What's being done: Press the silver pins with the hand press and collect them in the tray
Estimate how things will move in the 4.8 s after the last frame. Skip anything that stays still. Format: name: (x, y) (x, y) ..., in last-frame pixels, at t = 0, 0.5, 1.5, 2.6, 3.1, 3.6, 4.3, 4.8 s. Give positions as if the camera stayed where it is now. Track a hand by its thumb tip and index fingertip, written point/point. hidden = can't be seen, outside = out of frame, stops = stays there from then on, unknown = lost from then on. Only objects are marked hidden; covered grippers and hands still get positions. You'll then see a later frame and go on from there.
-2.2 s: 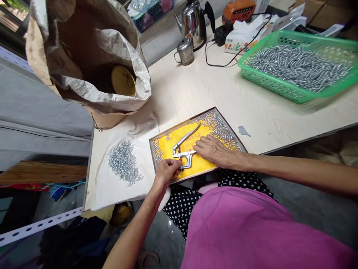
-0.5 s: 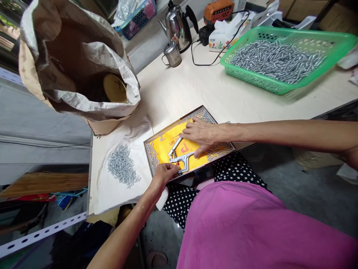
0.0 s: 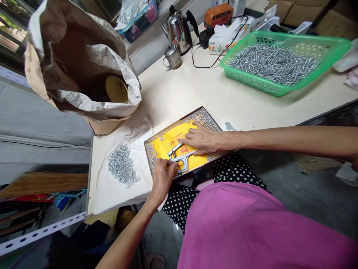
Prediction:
silver hand press: (181, 155) (179, 150) (174, 158) (175, 149) (175, 149) (175, 149) (175, 151) (179, 149)
left hand: (178, 163)/(175, 165) (180, 154)/(178, 147) (131, 161)/(132, 164) (170, 159)/(170, 158) (174, 157)/(170, 161) (178, 159)/(170, 164) (178, 160)/(170, 165) (181, 154)/(177, 142)
right hand: (191, 153)/(180, 143) (183, 148)/(181, 145) (188, 151)/(187, 154) (187, 145)/(189, 146) (188, 145)/(188, 147) (188, 145)/(188, 147) (183, 147)/(180, 134) (185, 148)/(184, 142)

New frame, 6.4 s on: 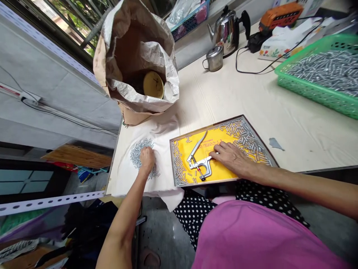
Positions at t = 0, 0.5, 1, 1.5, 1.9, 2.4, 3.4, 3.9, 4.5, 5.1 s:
silver hand press: (200, 159) (199, 155) (202, 153) (204, 151) (204, 152) (204, 152) (205, 154) (203, 155) (204, 155) (213, 151)
silver pin: hidden (193, 163) (194, 158) (200, 160) (199, 162) (199, 161) (201, 164) (201, 164) (202, 166) hidden
left hand: (150, 151)/(153, 152) (199, 163)/(192, 165) (199, 158)/(194, 160) (201, 161)/(200, 164) (200, 161)/(199, 167) (202, 162)/(198, 168) (207, 164)/(201, 170) (208, 164)/(200, 171) (209, 166)/(200, 172) (214, 157)/(212, 145)
right hand: (214, 155)/(213, 156) (216, 153)/(215, 155) (217, 151)/(217, 153) (218, 151)/(219, 154) (219, 150)/(218, 153) (219, 151)/(217, 153) (217, 154)/(215, 152) (213, 156)/(212, 142) (214, 155)/(212, 141) (218, 154)/(216, 146)

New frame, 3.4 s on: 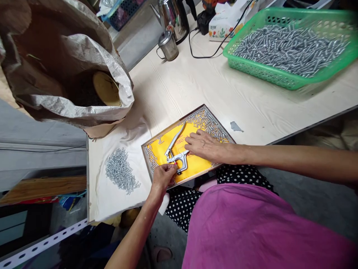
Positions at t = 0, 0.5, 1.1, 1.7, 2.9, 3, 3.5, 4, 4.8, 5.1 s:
silver hand press: (178, 154) (177, 154) (178, 155) (185, 148) (175, 151) (176, 151) (178, 146) (177, 154) stops
left hand: (181, 164)/(176, 171) (181, 164)/(176, 172) (182, 166)/(176, 173) (187, 154)/(183, 142) (162, 167)/(166, 167) (165, 167)/(168, 164) (167, 172)/(165, 176) (125, 160)/(128, 160) (129, 157)/(131, 157) (166, 162)/(165, 162)
right hand: (189, 151)/(187, 149) (186, 153)/(183, 138) (187, 152)/(183, 138) (191, 150)/(187, 143) (190, 147)/(188, 150) (189, 147)/(188, 149) (193, 143)/(193, 146) (196, 153)/(192, 157) (195, 151)/(188, 154) (189, 149)/(187, 152)

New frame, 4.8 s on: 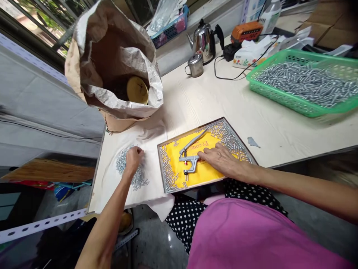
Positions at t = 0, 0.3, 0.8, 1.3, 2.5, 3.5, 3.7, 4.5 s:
silver pin: hidden (180, 161) (187, 164) (187, 166) hidden hidden hidden hidden
left hand: (144, 153)/(145, 153) (183, 162)/(180, 163) (191, 165)/(186, 169) (194, 167)/(185, 173) (195, 165)/(188, 162) (179, 154)/(176, 149) (152, 157)/(153, 156) (137, 153)/(137, 154)
right hand: (210, 158)/(202, 160) (205, 155)/(201, 158) (203, 154)/(202, 156) (203, 155)/(201, 158) (201, 158)/(199, 146) unknown

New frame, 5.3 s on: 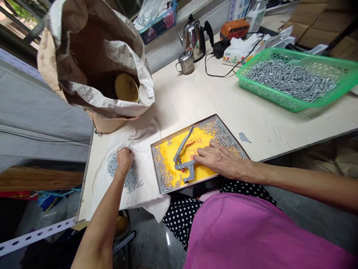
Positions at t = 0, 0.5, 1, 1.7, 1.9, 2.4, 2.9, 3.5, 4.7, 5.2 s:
silver hand press: (185, 163) (197, 152) (196, 152) (187, 152) (187, 152) (187, 153) (187, 153) (187, 152) (188, 153) (192, 152)
left hand: (130, 152)/(131, 153) (130, 155)/(132, 155) (135, 154)/(136, 154) (178, 165)/(178, 168) (178, 163)/(178, 167) (178, 162)/(179, 164) (184, 159)/(181, 164) (188, 160)/(184, 167) (192, 162)/(186, 152) (195, 153)/(193, 150)
right hand: (205, 158)/(199, 162) (215, 152)/(212, 156) (213, 152)/(211, 156) (200, 150)/(199, 152) (201, 150)/(199, 152) (200, 151)/(198, 152) (200, 151)/(198, 153) (200, 151)/(198, 152) (200, 154)/(197, 142) (197, 149)/(193, 148)

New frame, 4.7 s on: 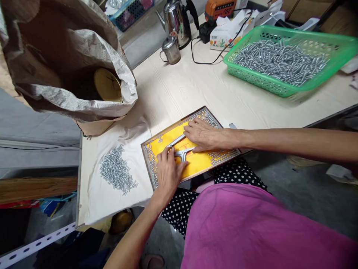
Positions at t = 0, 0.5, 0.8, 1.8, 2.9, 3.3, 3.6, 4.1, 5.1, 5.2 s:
silver hand press: (179, 150) (184, 149) (183, 149) (175, 155) (180, 152) (181, 151) (181, 153) (181, 154) (182, 158) (184, 158)
silver pin: hidden hidden hidden hidden (177, 162) (178, 160) (178, 164) (179, 165) (183, 169) (184, 170)
left hand: (183, 159)/(177, 150) (187, 150)/(185, 147) (188, 155)/(183, 140) (124, 169)/(126, 169) (181, 161)/(178, 166) (184, 160)/(175, 168) (185, 163)/(177, 171) (187, 166)/(178, 174) (191, 168)/(184, 176) (191, 168)/(184, 177)
right hand: (191, 150)/(188, 138) (188, 145)/(184, 145) (187, 151)/(185, 145) (189, 150)/(189, 154) (193, 147)/(192, 148) (194, 147)/(191, 148) (194, 148)/(191, 149) (193, 149)/(192, 151) (178, 133)/(180, 136) (179, 131)/(181, 135)

